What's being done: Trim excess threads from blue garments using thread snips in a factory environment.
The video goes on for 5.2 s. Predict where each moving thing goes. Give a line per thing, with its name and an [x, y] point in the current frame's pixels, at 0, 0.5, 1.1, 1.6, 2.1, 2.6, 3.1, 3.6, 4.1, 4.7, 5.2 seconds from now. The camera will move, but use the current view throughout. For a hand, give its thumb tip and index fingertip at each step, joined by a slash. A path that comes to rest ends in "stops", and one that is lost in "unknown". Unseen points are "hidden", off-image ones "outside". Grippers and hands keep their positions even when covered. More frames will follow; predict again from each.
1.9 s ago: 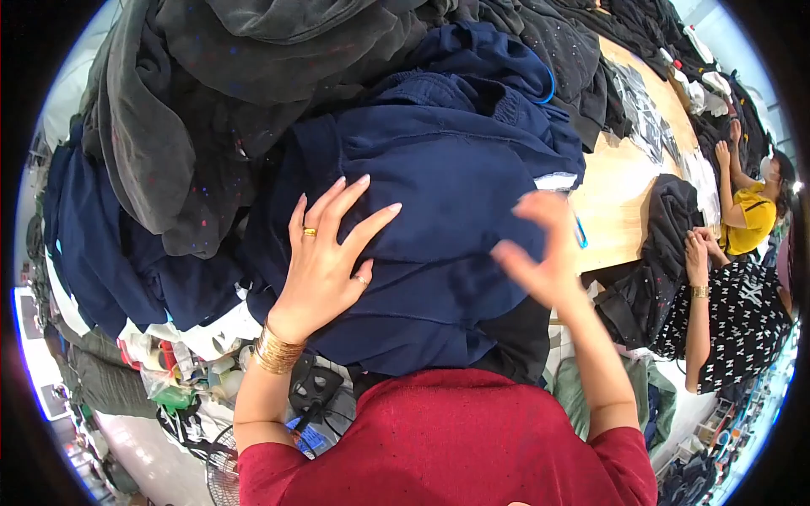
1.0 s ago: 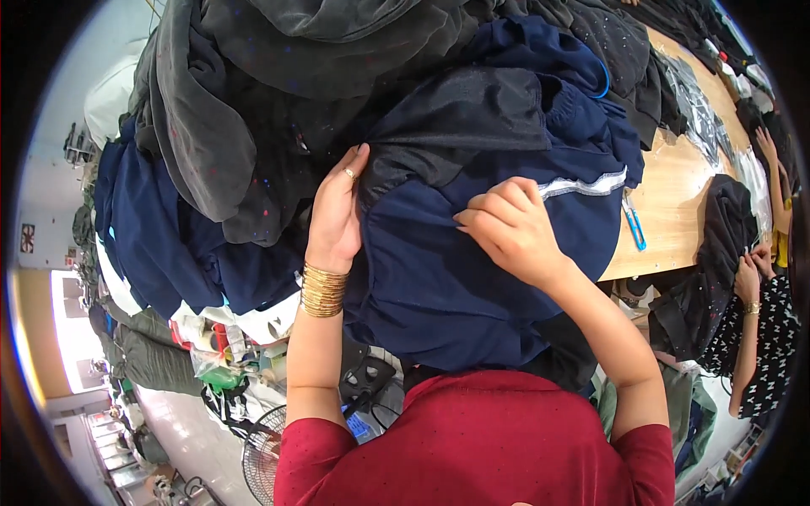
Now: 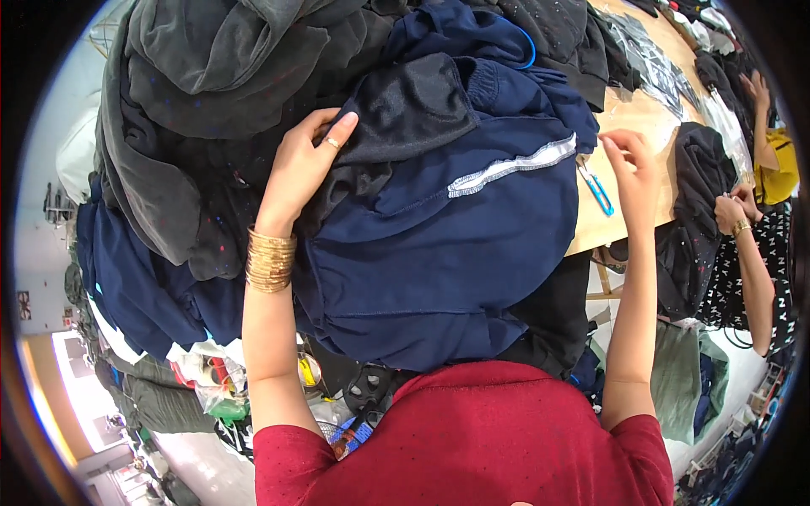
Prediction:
navy shorts with white trim: [437, 234] [455, 222] [448, 226] [428, 236] [416, 240] [414, 244] [415, 245] [416, 247] [417, 246] [427, 245] [427, 245]
blue-handled thread snips: [595, 187] [586, 178] [632, 206] [550, 185] [483, 166] [495, 158] [489, 161] [463, 162] [452, 161] [559, 124] [490, 155]
left hand: [356, 121]/[344, 115] [367, 81]/[360, 79] [389, 195]/[395, 174] [417, 171]/[413, 153] [420, 144]/[417, 138] [427, 149]/[418, 148] [425, 154]/[420, 150] [431, 148]/[418, 152] [430, 148]/[419, 153] [294, 231]/[305, 249] [409, 183]/[399, 141]
right hand: [609, 141]/[604, 138] [581, 200]/[589, 182] [638, 202]/[636, 195] [564, 178]/[554, 169] [459, 174]/[467, 150] [485, 168]/[494, 146] [481, 175]/[498, 153] [463, 171]/[485, 159] [443, 166]/[471, 158] [570, 132]/[573, 134] [455, 164]/[453, 142]

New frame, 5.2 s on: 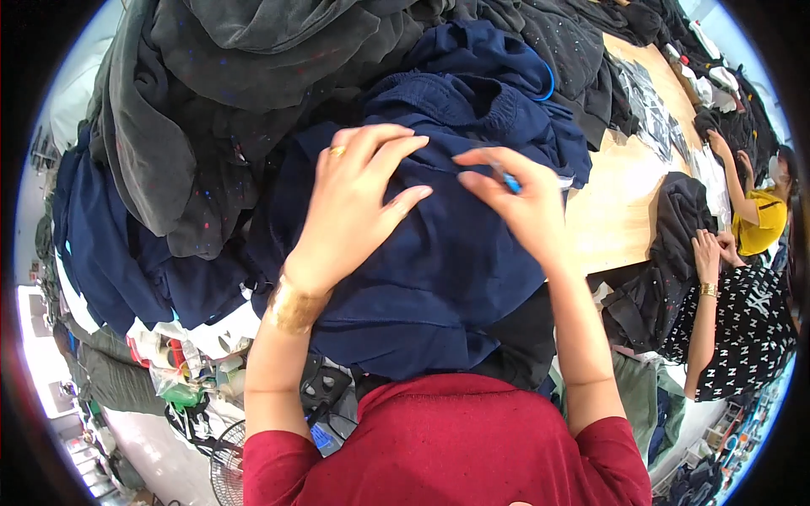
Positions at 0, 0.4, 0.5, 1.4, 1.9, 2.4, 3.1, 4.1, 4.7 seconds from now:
navy shorts with white trim: [424, 259] [424, 259] [423, 258] [418, 257] [410, 258] [408, 259] [411, 278] [422, 279] [427, 256]
blue-handled thread snips: [506, 178] [486, 149] [500, 138] [494, 180] [467, 188] [467, 186] [475, 255] [479, 225] [594, 196]
left hand: [420, 190]/[420, 147] [419, 186]/[418, 169] [424, 183]/[421, 169] [422, 179]/[418, 163] [418, 174]/[423, 179] [417, 178]/[424, 176] [420, 193]/[430, 221] [422, 206]/[432, 225] [407, 234]/[415, 217]
right hand: [467, 180]/[468, 158] [451, 172]/[453, 165] [464, 161]/[464, 158] [463, 185]/[481, 153] [453, 196]/[477, 177] [449, 197]/[474, 176] [477, 238]/[471, 214] [465, 233]/[486, 214] [574, 194]/[570, 184]

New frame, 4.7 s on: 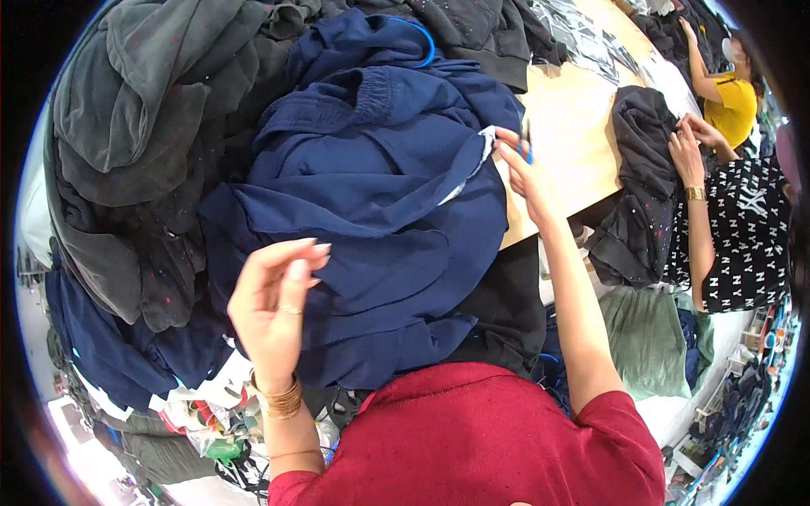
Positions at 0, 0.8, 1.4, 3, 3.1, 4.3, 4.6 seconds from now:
navy shorts with white trim: [373, 259] [422, 301] [443, 284] [364, 311] [364, 312] [362, 295] [368, 307]
blue-handled thread snips: [526, 142] [574, 227] [531, 250] [596, 191] [595, 191] [456, 201] [477, 194]
left hand: [302, 261]/[306, 242] [503, 220]/[509, 224] [363, 164]/[374, 171] [362, 217]/[345, 254] [361, 218]/[344, 255] [339, 233]/[332, 182] [405, 237]/[400, 236]
right hand: [502, 147]/[497, 137] [533, 242]/[530, 232] [502, 288]/[490, 250] [569, 195]/[567, 196] [568, 195]/[566, 196] [417, 227]/[433, 236] [427, 202]/[433, 185]

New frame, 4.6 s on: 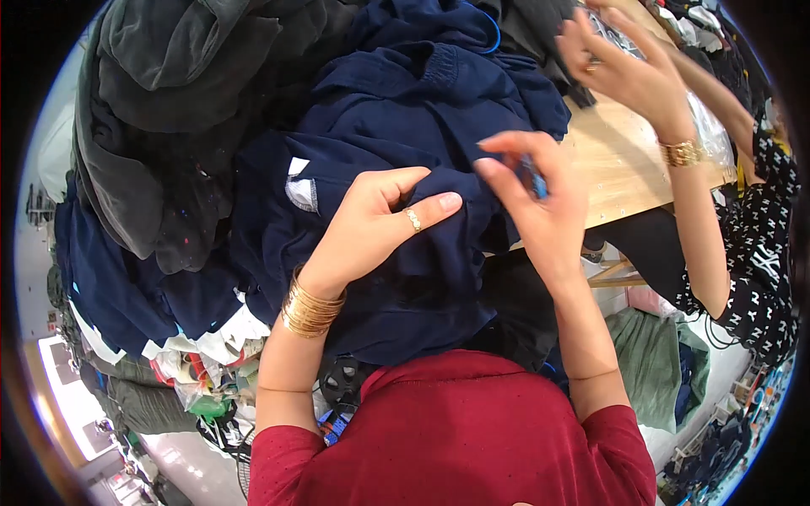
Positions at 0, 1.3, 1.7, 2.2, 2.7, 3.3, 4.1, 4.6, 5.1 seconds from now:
navy shorts with white trim: [405, 272] [402, 288] [410, 276] [418, 272] [437, 282] [363, 229] [406, 261] [346, 244] [382, 244]
blue-handled thread snips: [533, 178] [542, 228] [512, 237] [518, 240] [508, 234] [515, 235] [586, 170] [566, 244] [573, 247]
left hand: [456, 207]/[449, 207] [453, 224]/[454, 227] [456, 217]/[458, 222] [444, 213]/[457, 199] [455, 236]/[463, 211] [462, 245]/[470, 218] [387, 237]/[387, 245] [462, 236]/[464, 182] [504, 240]/[484, 169]
right hand: [483, 177]/[492, 162] [508, 250]/[522, 204] [495, 248]/[518, 225] [494, 247]/[516, 224] [488, 243]/[510, 225] [494, 239]/[516, 220] [569, 162]/[568, 158] [526, 240]/[528, 225] [551, 273]/[553, 241]

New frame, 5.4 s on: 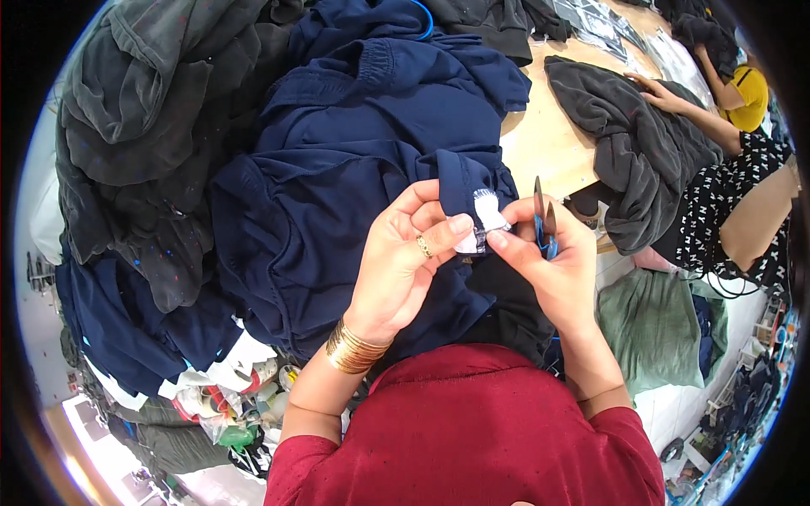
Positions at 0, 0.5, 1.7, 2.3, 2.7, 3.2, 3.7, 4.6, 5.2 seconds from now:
navy shorts with white trim: [348, 247] [348, 247] [355, 245] [355, 245] [353, 246] [378, 288] [371, 278] [348, 278] [366, 237]
blue-handled thread snips: [544, 221] [553, 221] [517, 231] [534, 211] [515, 228] [629, 149] [613, 156] [482, 165] [618, 135]
left hand: [463, 220]/[453, 180] [476, 213]/[459, 176] [479, 216]/[453, 178] [483, 214]/[454, 173] [481, 216]/[453, 175] [444, 244]/[443, 217] [396, 223]/[396, 224] [393, 208]/[375, 196] [297, 172]/[276, 167]
right hand: [493, 239]/[501, 222] [515, 239]/[541, 208] [497, 242]/[519, 230] [524, 221]/[525, 227] [503, 235]/[522, 224] [574, 153]/[577, 164] [553, 162]/[555, 141] [460, 176]/[454, 147] [580, 122]/[579, 130]

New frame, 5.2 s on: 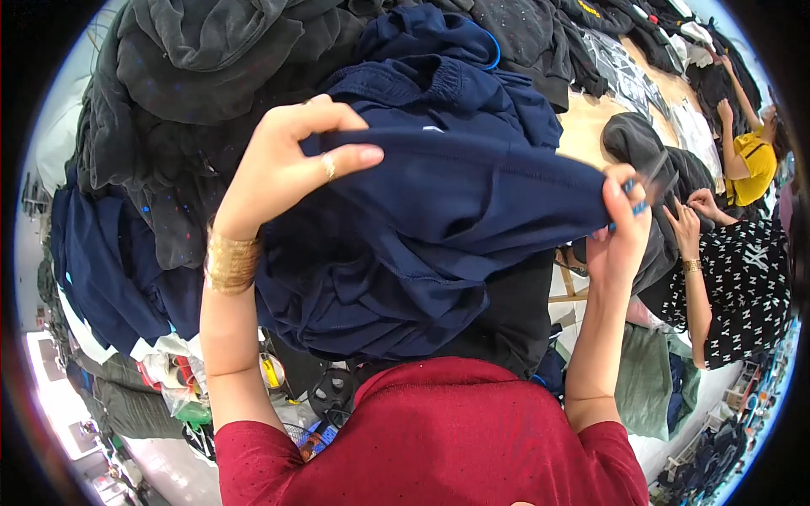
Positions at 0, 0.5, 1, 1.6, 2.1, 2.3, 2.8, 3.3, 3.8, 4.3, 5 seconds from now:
navy shorts with white trim: [418, 234] [351, 305] [263, 335] [323, 222] [379, 216] [369, 235] [368, 231] [362, 241] [356, 251] [367, 236] [366, 245]
blue-handled thread snips: [639, 192] [519, 241] [451, 311] [586, 37] [502, 94] [465, 144] [573, 144] [573, 139] [497, 149] [515, 151] [506, 162]
left hand: [370, 158]/[347, 147] [248, 385]/[260, 368] [74, 265]/[79, 274] unknown
right hand: [611, 176]/[609, 182] [485, 250]/[487, 225] [443, 323]/[435, 301] [550, 40]/[560, 13] [468, 109]/[466, 103] [430, 165]/[421, 148] [536, 157]/[534, 146] [543, 150]/[541, 134] [457, 181]/[444, 135] [485, 170]/[482, 169] [478, 179]/[474, 180]

